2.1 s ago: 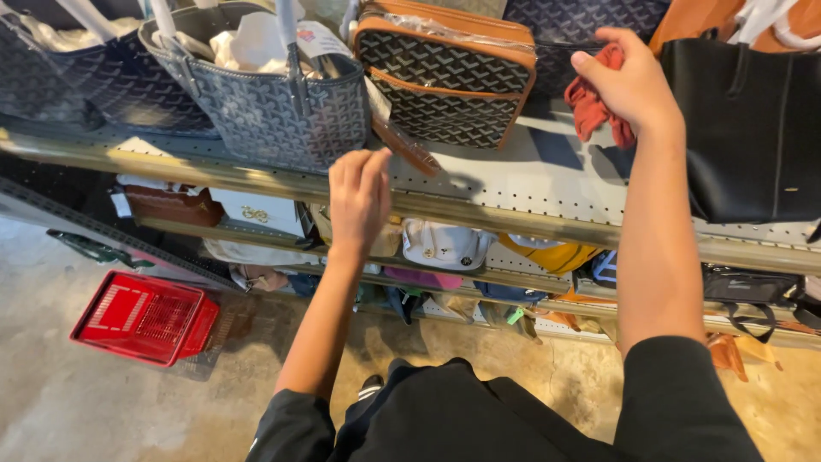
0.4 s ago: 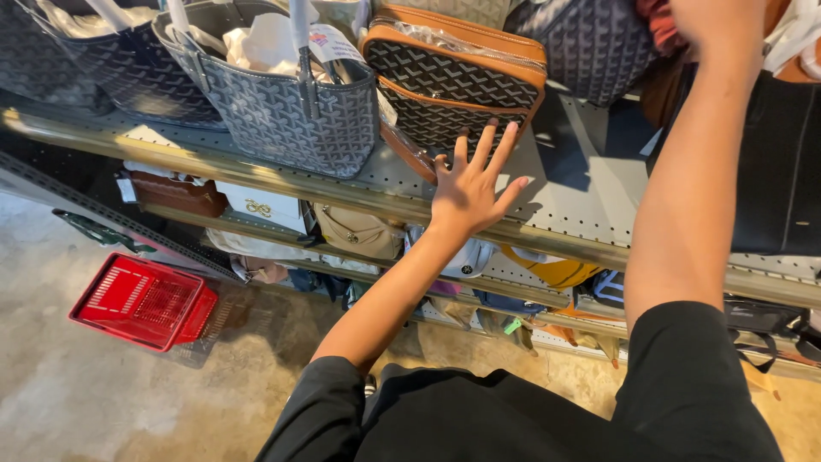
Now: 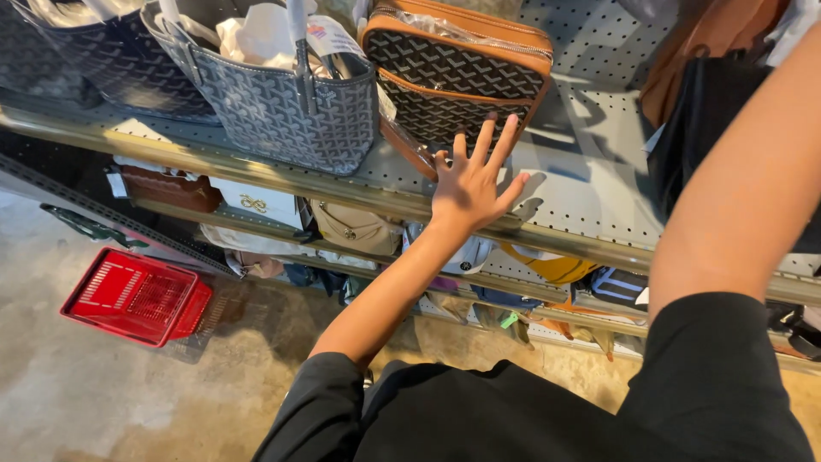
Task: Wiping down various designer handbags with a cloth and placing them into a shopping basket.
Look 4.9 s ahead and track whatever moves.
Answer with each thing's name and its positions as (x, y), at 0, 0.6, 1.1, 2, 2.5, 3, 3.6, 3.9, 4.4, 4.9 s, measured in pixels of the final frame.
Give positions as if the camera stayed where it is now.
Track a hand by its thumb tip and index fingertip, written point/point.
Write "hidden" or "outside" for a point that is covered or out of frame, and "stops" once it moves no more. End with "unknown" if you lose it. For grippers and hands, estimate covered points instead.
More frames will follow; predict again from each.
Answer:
red cloth: (658, 33) (643, 67) (619, 120) (530, 352) (446, 405) (351, 448) (113, 443) (80, 405) (43, 288) (4, 301)
navy patterned zip bag: (586, 62) (565, 107) (534, 171) (451, 262) (365, 341) (262, 392) (41, 391) (4, 365) outside outside
left hand: (526, 178)/(514, 121) (528, 213)/(451, 114) (471, 217)/(432, 147) (352, 301)/(342, 225) (278, 378)/(265, 296) (212, 421)/(194, 354) (9, 420)/(14, 368) outside outside outside

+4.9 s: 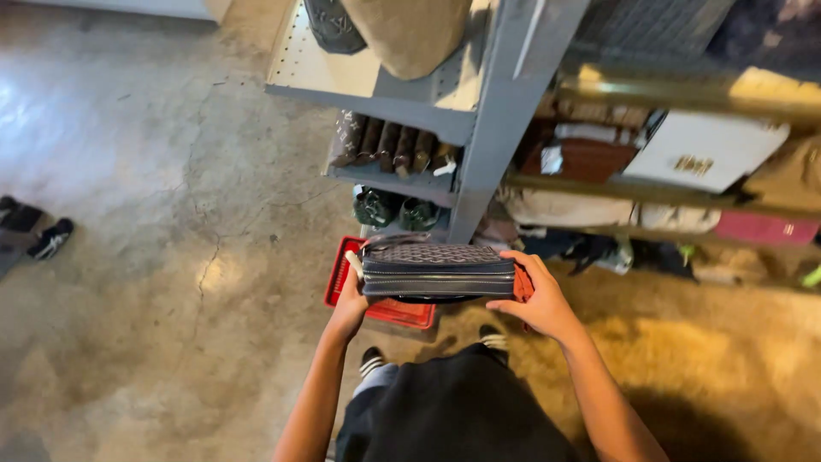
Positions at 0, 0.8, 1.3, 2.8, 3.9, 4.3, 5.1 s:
red cloth: (522, 285) (428, 315) (443, 321) (411, 318) (548, 337) (667, 404) outside
navy patterned zip bag: (437, 272) (379, 293) (388, 292) (387, 315) (390, 289) stops
left hand: (385, 293)/(366, 252) (338, 295)/(327, 263) (362, 293)/(357, 271) (380, 321)/(376, 310) (504, 360)/(521, 331) (585, 365)/(601, 339) outside
right hand: (487, 306)/(500, 253) (414, 320)/(421, 292) (417, 308)/(417, 290) (407, 320)/(407, 306) (522, 352)/(528, 333) (634, 402)/(652, 386) outside

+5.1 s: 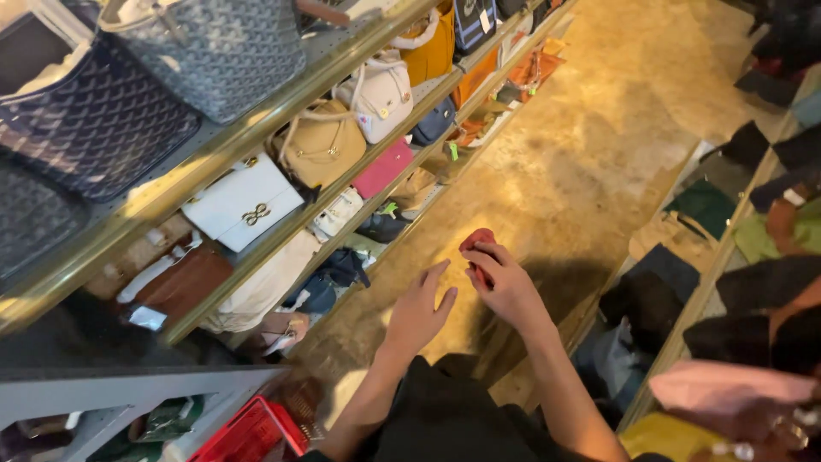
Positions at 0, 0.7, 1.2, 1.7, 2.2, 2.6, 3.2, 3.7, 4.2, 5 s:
red cloth: (478, 253) (507, 89) outside outside outside outside outside outside outside outside
black leather tote with white-wrapped handles: hidden outside outside outside outside outside outside outside outside (460, 41)
left hand: (452, 292)/(446, 262) (500, 111)/(492, 91) (521, 11)/outside outside outside outside outside outside outside outside
right hand: (465, 273)/(461, 256) (497, 109)/(496, 92) (513, 10)/outside outside outside outside outside outside outside outside

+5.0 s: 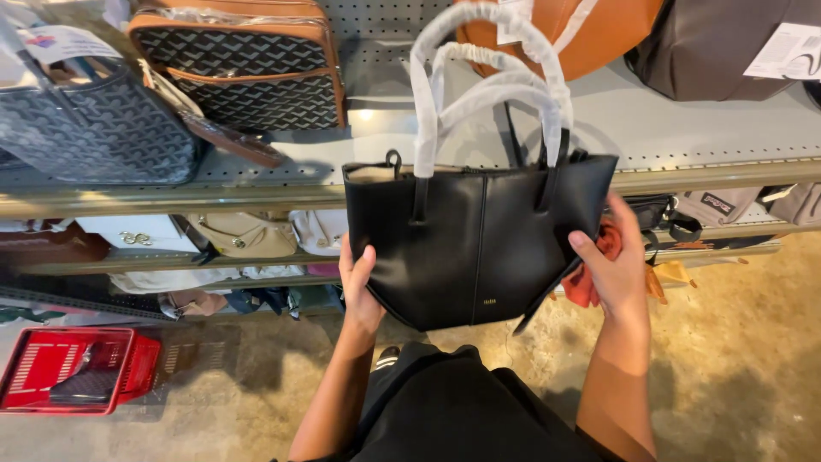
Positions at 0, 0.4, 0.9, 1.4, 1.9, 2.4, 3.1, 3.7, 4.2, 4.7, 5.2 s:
red cloth: (590, 269) (557, 306) (514, 352) (434, 397) (261, 407) (133, 393) outside outside outside (94, 387) (164, 367)
black leather tote with white-wrapped handles: (477, 244) (464, 264) (430, 315) (359, 369) (202, 399) (61, 391) outside outside outside outside (98, 368)
left hand: (366, 253)/(366, 232) (349, 270)/(347, 244) (327, 335)/(309, 297) (252, 410)/(234, 389) outside/(49, 456) outside outside outside outside outside (72, 370)/(71, 360)
right hand: (570, 236)/(604, 196) (540, 261)/(555, 249) (492, 303)/(513, 298) (414, 350)/(429, 339) (239, 363)/(251, 350) (120, 355)/(130, 346) outside outside outside (38, 385)/(42, 372) (132, 372)/(139, 364)

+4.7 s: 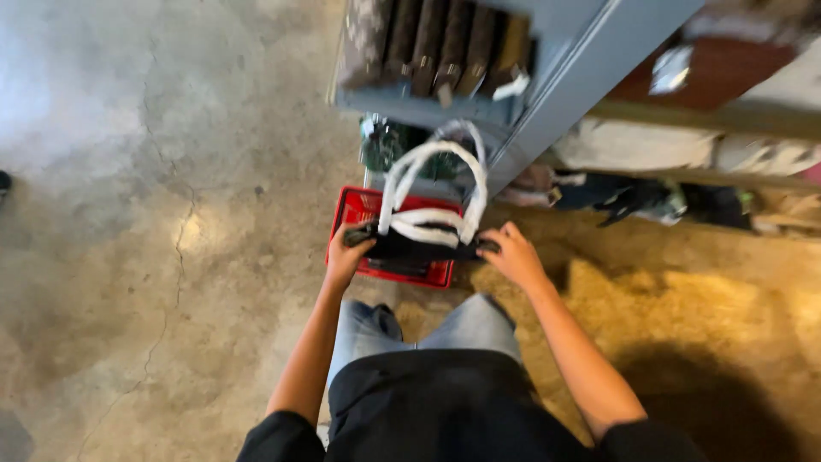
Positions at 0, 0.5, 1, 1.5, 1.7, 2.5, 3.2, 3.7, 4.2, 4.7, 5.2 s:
red cloth: (531, 275) (494, 260) (485, 271) (492, 279) (503, 284) (626, 342) outside outside outside hidden hidden
black leather tote with white-wrapped handles: (418, 244) (408, 244) (419, 254) (426, 256) (425, 257) (443, 259) stops
left hand: (379, 245)/(367, 229) (377, 240)/(373, 229) (407, 241)/(410, 239) (416, 255)/(415, 253) (408, 252)/(405, 251) (649, 331)/(645, 297) outside outside outside unknown
right hand: (482, 260)/(482, 243) (450, 257)/(451, 249) (454, 264)/(451, 263) (458, 265)/(460, 265) (471, 283)/(463, 254) (638, 345)/(641, 307) outside outside outside unknown

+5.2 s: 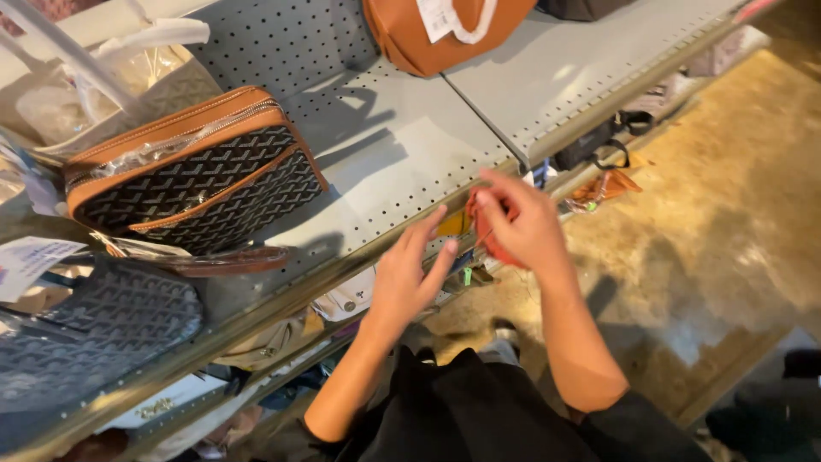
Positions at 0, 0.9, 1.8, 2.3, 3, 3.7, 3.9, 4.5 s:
red cloth: (490, 231) (540, 53) (533, 86) (523, 58) (623, 49) (622, 241) (576, 332) outside
tan leather tote with wrapped handles: (443, 28) (446, 9) (383, 41) (391, 46) (481, 34) (444, 202) (397, 299) outside
left hand: (454, 243)/(445, 208) (407, 54)/(359, 38) (342, 34)/(329, 53) (351, 38)/(341, 49) (450, 82)/(408, 68) (422, 407)/(367, 378) outside outside
right hand: (478, 197)/(477, 174) outside/(525, 7) (516, 30)/(507, 39) (495, 5)/outside (596, 2)/outside (591, 219)/(590, 176) (544, 318)/(542, 300) outside

